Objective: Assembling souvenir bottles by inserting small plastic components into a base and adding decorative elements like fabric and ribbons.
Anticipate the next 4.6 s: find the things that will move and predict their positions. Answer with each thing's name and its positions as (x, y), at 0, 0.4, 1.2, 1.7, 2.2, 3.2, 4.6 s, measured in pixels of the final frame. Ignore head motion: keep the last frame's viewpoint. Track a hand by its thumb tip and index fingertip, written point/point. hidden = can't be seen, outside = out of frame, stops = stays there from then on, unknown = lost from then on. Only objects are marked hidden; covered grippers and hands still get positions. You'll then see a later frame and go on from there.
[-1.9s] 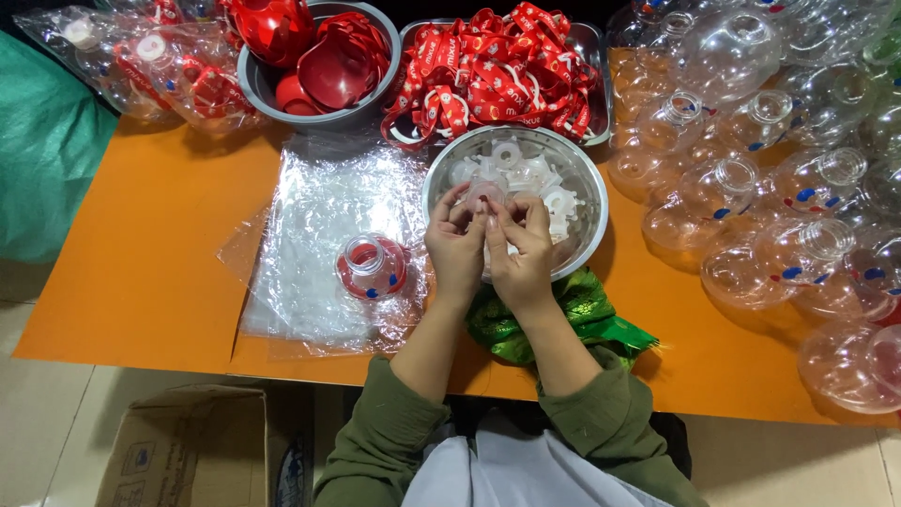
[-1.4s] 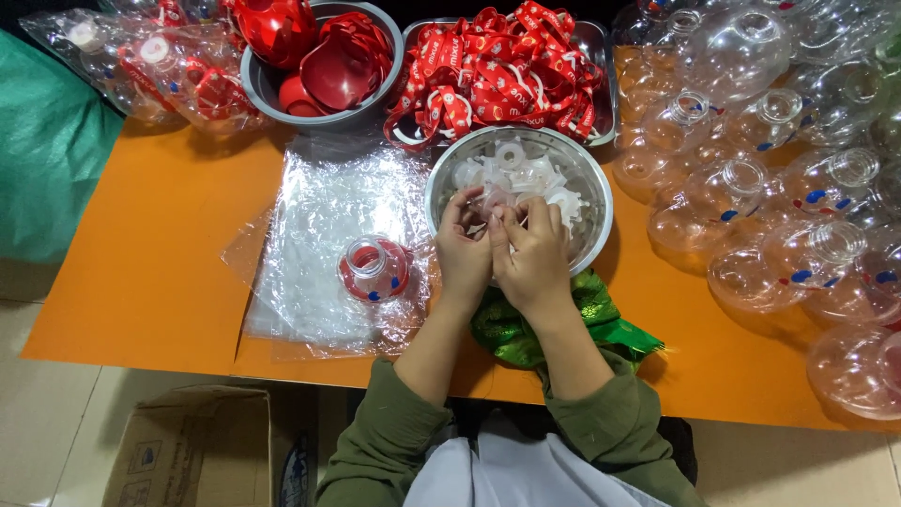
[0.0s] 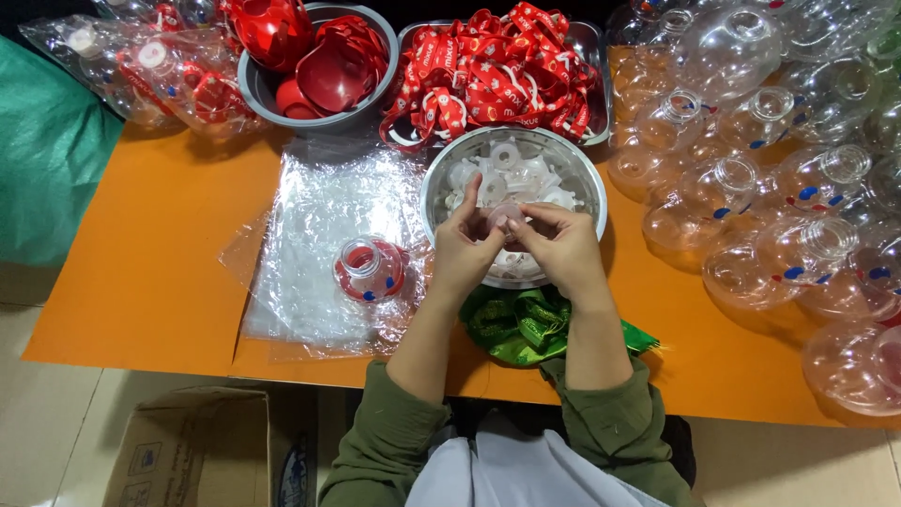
translucent bottle cap with white ring: (505, 217) (503, 213) (511, 212) (506, 212) (503, 214) (493, 204) (508, 208)
left hand: (502, 228)/(476, 176) (507, 225)/(494, 184) (511, 221)/(503, 185) (506, 226)/(498, 189) (506, 220)/(502, 204) (495, 209)/(487, 197) (513, 231)/(497, 201)
right hand: (511, 224)/(517, 207) (515, 219)/(519, 210) (518, 215)/(518, 219) (509, 220)/(505, 216) (506, 215)/(501, 214) (498, 208)/(503, 211) (522, 204)/(518, 209)

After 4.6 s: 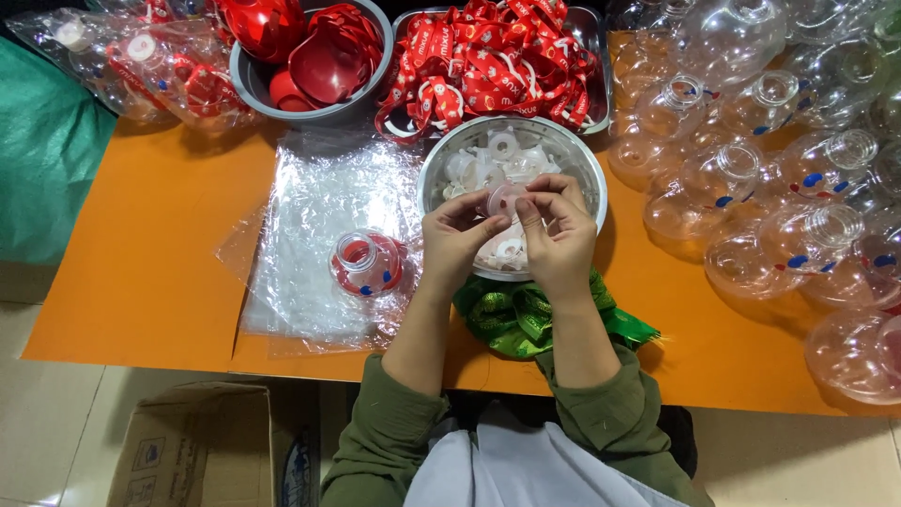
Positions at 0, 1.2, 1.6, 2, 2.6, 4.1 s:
translucent bottle cap with white ring: (507, 200) (494, 198) (498, 203) (501, 202) (491, 202) (493, 224)
left hand: (511, 224)/(495, 193) (494, 206)/(487, 193) (495, 209)/(490, 196) (496, 210)/(495, 195) (485, 207)/(486, 198) (509, 254)/(486, 192)
right hand: (520, 196)/(517, 201) (502, 203)/(506, 205) (501, 208)/(519, 182) (503, 211)/(515, 182) (492, 213)/(503, 185) (498, 232)/(536, 207)

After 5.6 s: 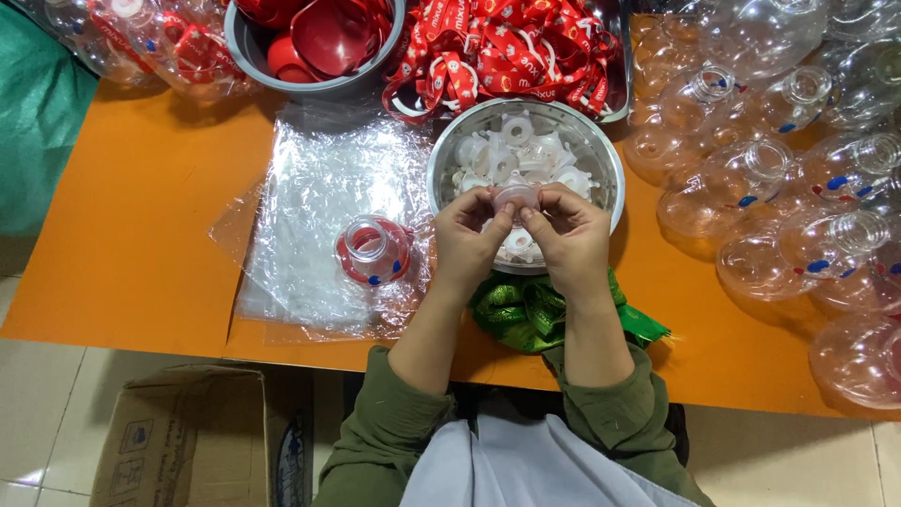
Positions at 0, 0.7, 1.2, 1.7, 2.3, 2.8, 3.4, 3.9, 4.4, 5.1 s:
translucent bottle cap with white ring: (517, 200) (517, 194) (517, 191) (516, 183) (521, 222) (507, 194) (522, 212) (445, 240) (364, 240) (364, 235)
left hand: (515, 207)/(505, 208) (517, 202)/(511, 205) (514, 200)/(508, 205) (509, 195)/(506, 195) (542, 255)/(516, 193) (531, 209)/(494, 174) (500, 246)/(502, 197) (392, 248)/(321, 218) (407, 245)/(368, 220) (398, 241)/(369, 225)
right hand: (522, 209)/(527, 213) (522, 199)/(527, 207) (521, 196)/(526, 206) (518, 191)/(519, 193) (526, 217)/(541, 208) (540, 224)/(558, 167) (519, 225)/(540, 176) (427, 257)/(435, 206) (373, 255)/(338, 221) (368, 262)/(345, 232)

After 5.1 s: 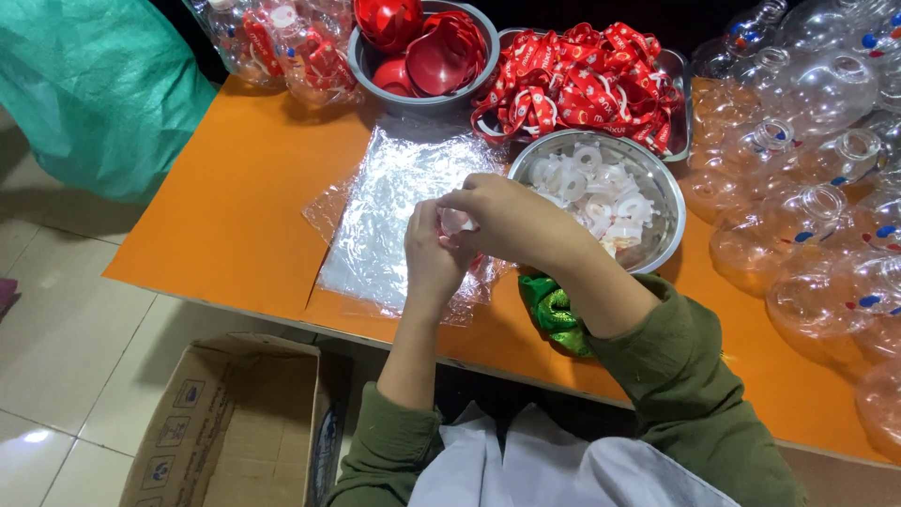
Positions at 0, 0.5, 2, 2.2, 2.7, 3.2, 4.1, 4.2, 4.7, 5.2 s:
right hand: (456, 244)/(440, 215) (482, 238)/(442, 232) (437, 239)/(460, 198) (452, 257)/(439, 182) (448, 229)/(452, 200) (468, 236)/(448, 201) (441, 231)/(448, 194) (450, 255)/(439, 183) (455, 246)/(437, 196) (462, 242)/(445, 192)

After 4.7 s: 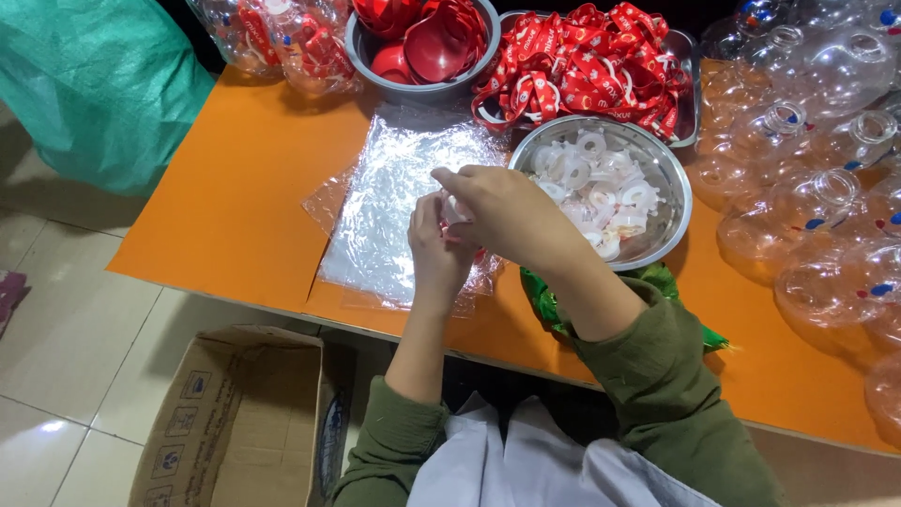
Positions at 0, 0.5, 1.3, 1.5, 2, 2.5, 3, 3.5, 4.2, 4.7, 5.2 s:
left hand: (474, 225)/(455, 206) (474, 221)/(455, 196) (479, 229)/(455, 202) (471, 232)/(452, 202) (476, 228)/(452, 198) (489, 226)/(448, 199) (483, 218)/(455, 199) (452, 204)/(455, 206) (453, 209)/(454, 211) (454, 202)/(455, 206) (452, 199)/(461, 208)
right hand: (455, 235)/(436, 184) (462, 231)/(444, 180) (461, 236)/(450, 204) (455, 234)/(455, 199) (464, 232)/(480, 154) (443, 229)/(476, 178) (476, 211)/(472, 184) (470, 205)/(467, 191) (463, 200)/(459, 195) (468, 199)/(471, 209) (470, 197)/(473, 224)

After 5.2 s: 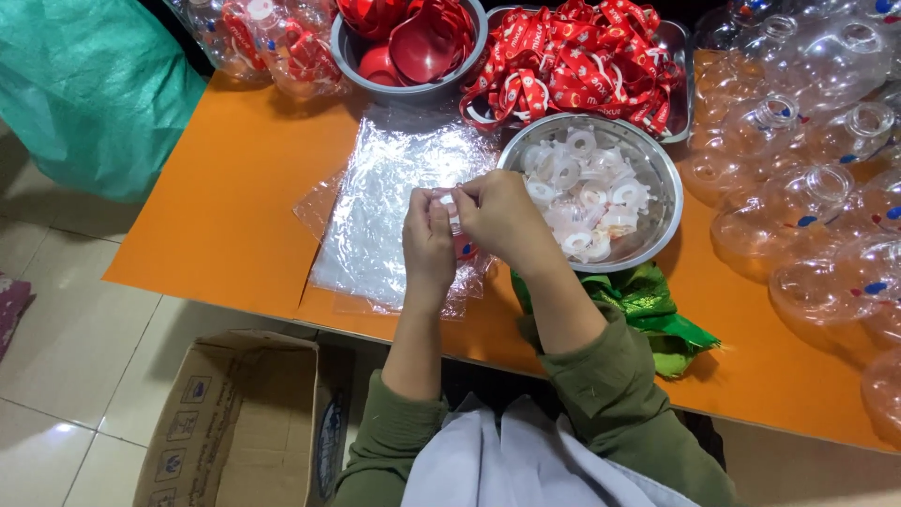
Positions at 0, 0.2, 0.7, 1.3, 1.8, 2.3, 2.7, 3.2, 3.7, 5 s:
left hand: (438, 202)/(448, 210) (439, 198)/(453, 206) (434, 202)/(445, 205) (472, 222)/(444, 200) (465, 224)/(440, 207) (472, 227)/(442, 198) (466, 224)/(443, 197) (473, 225)/(432, 196) (457, 220)/(436, 200) (457, 223)/(435, 197)
right hand: (458, 199)/(462, 225) (461, 199)/(462, 224) (457, 196)/(466, 225) (443, 196)/(449, 190) (454, 231)/(439, 207) (422, 227)/(453, 202) (465, 232)/(434, 200) (450, 235)/(444, 206) (456, 234)/(424, 175) (439, 232)/(423, 182)

